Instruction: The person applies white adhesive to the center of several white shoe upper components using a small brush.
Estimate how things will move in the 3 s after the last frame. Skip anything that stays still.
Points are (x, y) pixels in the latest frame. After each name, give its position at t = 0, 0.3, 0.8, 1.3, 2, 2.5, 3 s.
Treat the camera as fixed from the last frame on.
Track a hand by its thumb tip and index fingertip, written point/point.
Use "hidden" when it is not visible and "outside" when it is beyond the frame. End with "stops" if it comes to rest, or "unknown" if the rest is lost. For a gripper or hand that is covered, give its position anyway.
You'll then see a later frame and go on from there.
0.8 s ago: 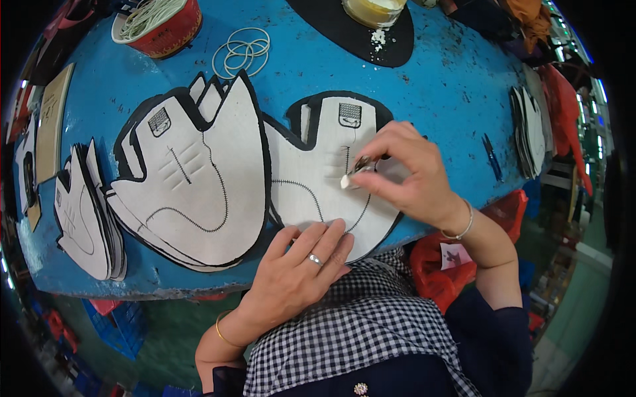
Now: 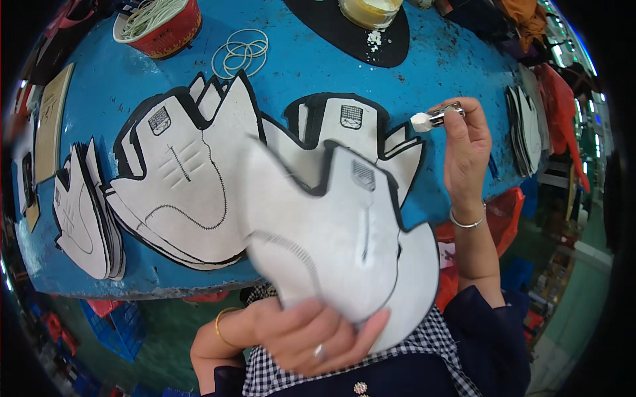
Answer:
small metal clip brush with white tip: (435, 117) (379, 156) (358, 157) (402, 1) (388, 85) (400, 124) (358, 165)
white shoe upper with black edging: (348, 238) (187, 181) (187, 181) (187, 181) (187, 181) hidden hidden
white shoe upper with black edging: (343, 134) (343, 134) (343, 134) (342, 179) (216, 192) (162, 158) (162, 158)
white shoe upper with black edging: hidden hidden hidden hidden (339, 178) (227, 202) (166, 197)
left hand: (339, 316)/(369, 306) (246, 262)/(246, 239) (332, 270)/(341, 240) (343, 256)/(360, 231) (222, 257)/(234, 232) (241, 287)/(257, 272) (264, 280)/(266, 257)
right hand: (445, 113)/(440, 107) (379, 161)/(389, 148) (351, 162)/(365, 147) (404, 2)/outside (391, 75)/(392, 68) (405, 114)/(400, 109) (358, 171)/(366, 155)

